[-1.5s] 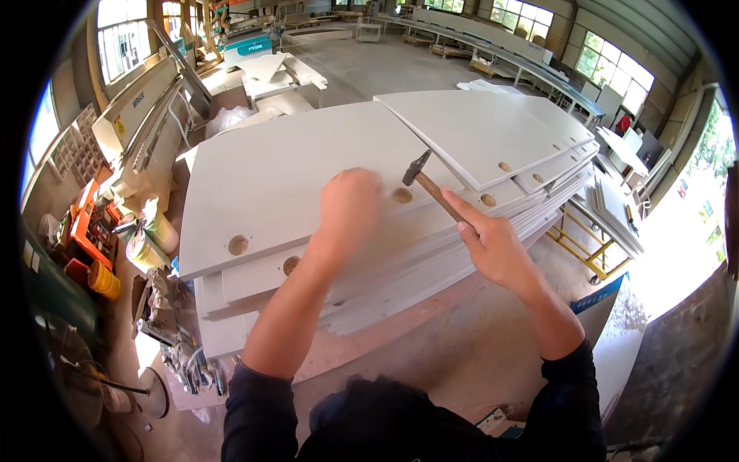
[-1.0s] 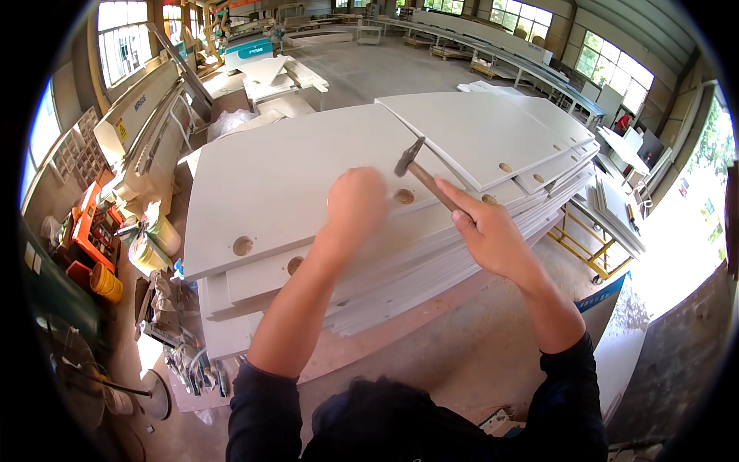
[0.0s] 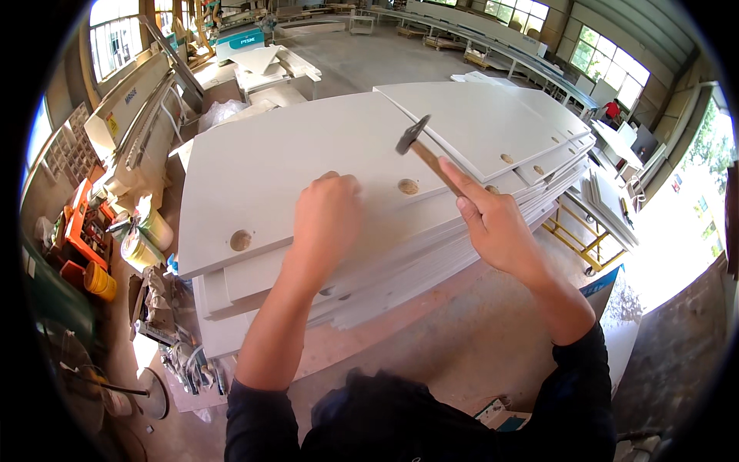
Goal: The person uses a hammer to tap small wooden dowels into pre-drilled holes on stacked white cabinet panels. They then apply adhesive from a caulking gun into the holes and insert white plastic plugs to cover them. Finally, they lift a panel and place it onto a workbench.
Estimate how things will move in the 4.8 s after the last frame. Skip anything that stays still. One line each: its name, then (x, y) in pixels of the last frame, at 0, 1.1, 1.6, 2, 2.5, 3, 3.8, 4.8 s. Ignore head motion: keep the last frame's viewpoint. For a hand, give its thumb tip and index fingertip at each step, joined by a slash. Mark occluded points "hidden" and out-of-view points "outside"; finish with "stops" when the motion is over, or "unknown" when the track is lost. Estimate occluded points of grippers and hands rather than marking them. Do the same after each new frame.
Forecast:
hammer with wooden handle: (435, 164) (535, 174) (526, 174) (522, 178) (523, 179) (523, 173) (528, 174) (514, 187)
left hand: (352, 199)/(353, 193) (488, 191)/(492, 182) (478, 182)/(479, 176) (484, 192)/(487, 183) (487, 194)/(490, 188) (483, 192)/(487, 185) (477, 193)/(482, 178) (466, 200)/(467, 195)
right hand: (459, 216)/(434, 174) (554, 202)/(544, 174) (544, 199)/(533, 173) (543, 204)/(532, 177) (548, 201)/(534, 177) (551, 198)/(535, 176) (549, 211)/(533, 188) (544, 211)/(527, 188)

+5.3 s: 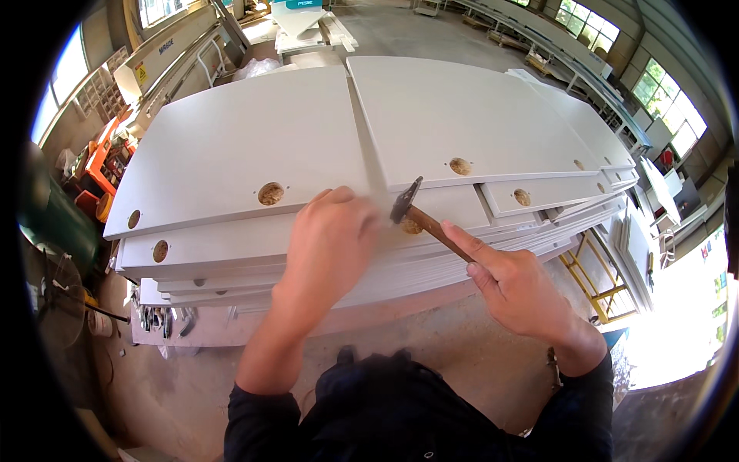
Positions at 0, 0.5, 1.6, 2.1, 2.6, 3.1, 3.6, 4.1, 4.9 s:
hammer with wooden handle: (433, 228) (426, 233) (530, 173) (519, 155) (514, 154) (507, 165) (505, 173) (503, 157) (481, 170)
strip of white plastic plugs: hidden (339, 209) (461, 160) (459, 160) (455, 157) hidden hidden hidden hidden
left hand: (366, 222)/(369, 216) (335, 213)/(334, 205) (449, 157)/(447, 158) (446, 159)/(446, 155) (443, 158)/(441, 154) (434, 148)/(430, 146) (428, 155)/(425, 153) (424, 159)/(421, 157) (414, 160)/(411, 157)
right hand: (481, 270)/(455, 225) (481, 271)/(453, 222) (543, 213)/(541, 174) (531, 199)/(523, 159) (532, 203)/(520, 162) (531, 203)/(522, 162) (525, 212)/(514, 173) (524, 202)/(515, 160) (511, 204)/(499, 158)

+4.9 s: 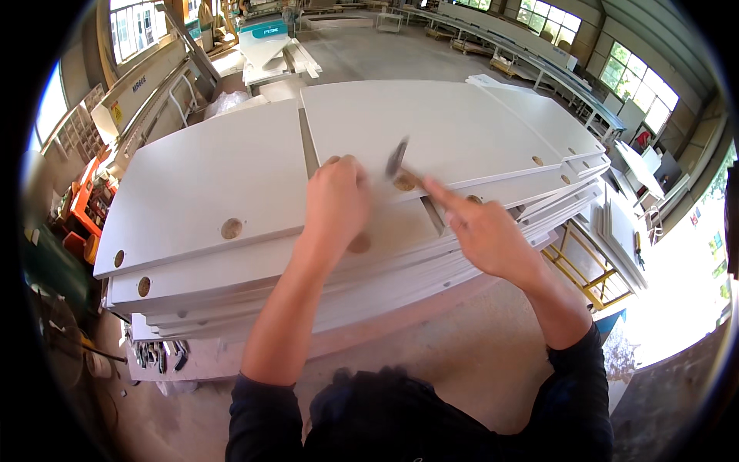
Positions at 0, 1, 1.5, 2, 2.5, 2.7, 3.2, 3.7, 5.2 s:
hammer with wooden handle: (421, 184) (424, 195) (509, 202) (518, 197) (522, 195) (514, 187) (518, 182) (530, 176) (500, 179)
strip of white plastic plugs: hidden hidden (440, 203) (466, 200) (467, 201) (467, 200) (467, 201) (453, 199) (449, 205)
left hand: (360, 183)/(357, 180) (363, 184)/(359, 183) (431, 207)/(430, 200) (463, 204)/(461, 200) (459, 202)/(458, 200) (458, 201)/(456, 200) (458, 200)/(456, 196) (459, 196)/(458, 192) (440, 205)/(436, 193)
right hand: (456, 211)/(437, 169) (458, 224)/(440, 181) (534, 237)/(521, 203) (539, 228)/(529, 198) (548, 227)/(535, 200) (541, 219)/(527, 189) (539, 219)/(524, 190) (546, 216)/(539, 177) (526, 221)/(507, 188)

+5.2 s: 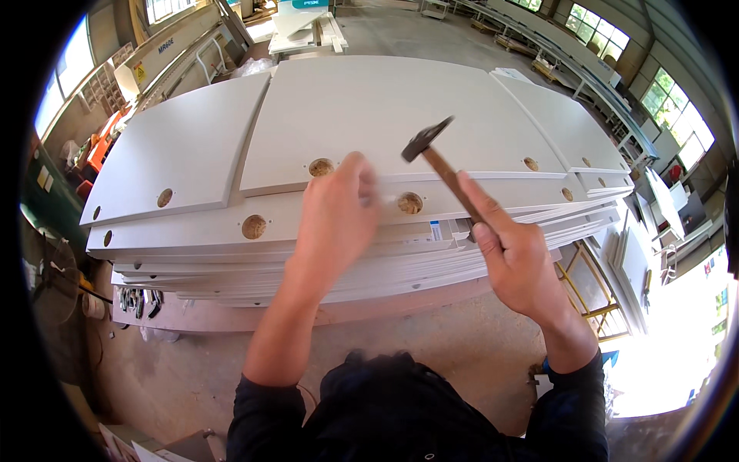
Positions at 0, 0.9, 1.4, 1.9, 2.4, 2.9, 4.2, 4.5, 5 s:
hammer with wooden handle: (449, 177) (450, 224) (591, 228) (589, 199) (594, 195) (596, 190) (580, 197) stops
strip of white plastic plugs: (383, 200) (356, 189) (546, 196) (560, 189) (561, 190) (559, 186) (548, 190) (547, 189) (534, 175)
left hand: (372, 199)/(366, 183) (352, 195)/(349, 183) (537, 194)/(536, 191) (553, 188)/(554, 186) (553, 187)/(554, 185) (555, 185)/(556, 181) (543, 189)/(544, 186) (546, 190)/(546, 186) (535, 174)/(535, 170)
right hand: (478, 238)/(458, 190) (484, 266)/(473, 220) (592, 265)/(597, 235) (598, 231)/(597, 204) (605, 223)/(603, 196) (608, 224)/(606, 194) (598, 225)/(592, 195) (601, 222)/(598, 189) (600, 226)/(595, 194)

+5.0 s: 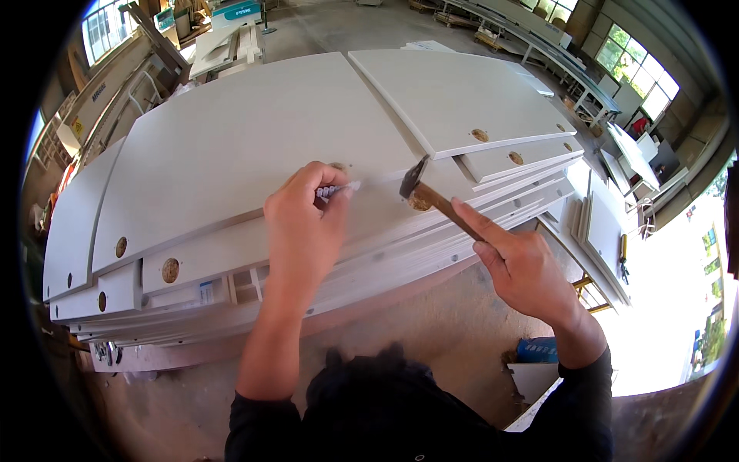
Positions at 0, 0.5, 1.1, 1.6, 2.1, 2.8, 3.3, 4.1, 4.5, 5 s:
hammer with wooden handle: (440, 203) (427, 165) (425, 116) (392, 147) (392, 146) (363, 157) (373, 113) (522, 130) (557, 144) (534, 123)
strip of white plastic plugs: (339, 189) (344, 166) (347, 163) (328, 161) (298, 168) (308, 171) (296, 166) (386, 150) (471, 133) (474, 116)
left hand: (344, 186)/(337, 182) (333, 168)/(335, 161) (331, 167)/(327, 165) (328, 162)/(323, 155) (299, 172)/(294, 168) (301, 174)/(295, 167) (293, 171)/(289, 162) (386, 153)/(387, 151) (469, 131)/(469, 128) (473, 117)/(473, 114)
right hand: (488, 241)/(469, 192) (462, 212)/(449, 164) (456, 173)/(443, 125) (437, 185)/(416, 135) (435, 197)/(415, 144) (402, 198)/(380, 151) (408, 180)/(387, 127) (532, 179)/(534, 140) (565, 175)/(564, 144) (547, 155)/(541, 124)

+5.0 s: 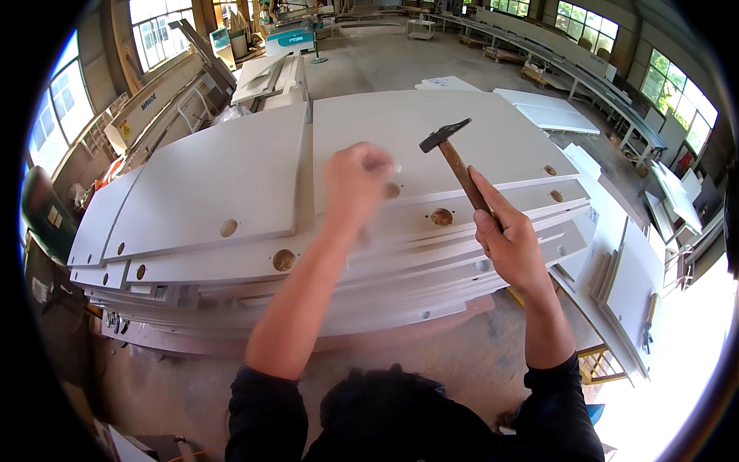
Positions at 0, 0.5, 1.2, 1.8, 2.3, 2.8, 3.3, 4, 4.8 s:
hammer with wooden handle: (462, 172) (457, 182) (457, 154) (436, 170) (419, 193) (431, 147) (401, 161) (506, 190) (490, 210)
strip of white plastic plugs: (391, 169) (395, 184) (398, 186) (377, 166) (370, 188) (355, 183) (337, 177) (439, 212) (441, 211)
left hand: (390, 170)/(390, 166) (385, 185)/(388, 184) (386, 186)/(385, 181) (374, 170)/(373, 164) (361, 187)/(358, 179) (360, 188)/(353, 179) (337, 182)/(332, 171) (432, 210)/(434, 207) (430, 213)/(429, 210)
right hand: (479, 213)/(476, 172) (480, 226)/(473, 189) (472, 205)/(461, 166) (471, 206)/(458, 164) (450, 229)/(437, 192) (443, 206)/(433, 162) (435, 205)/(418, 160) (521, 235)/(519, 196) (517, 243)/(505, 208)

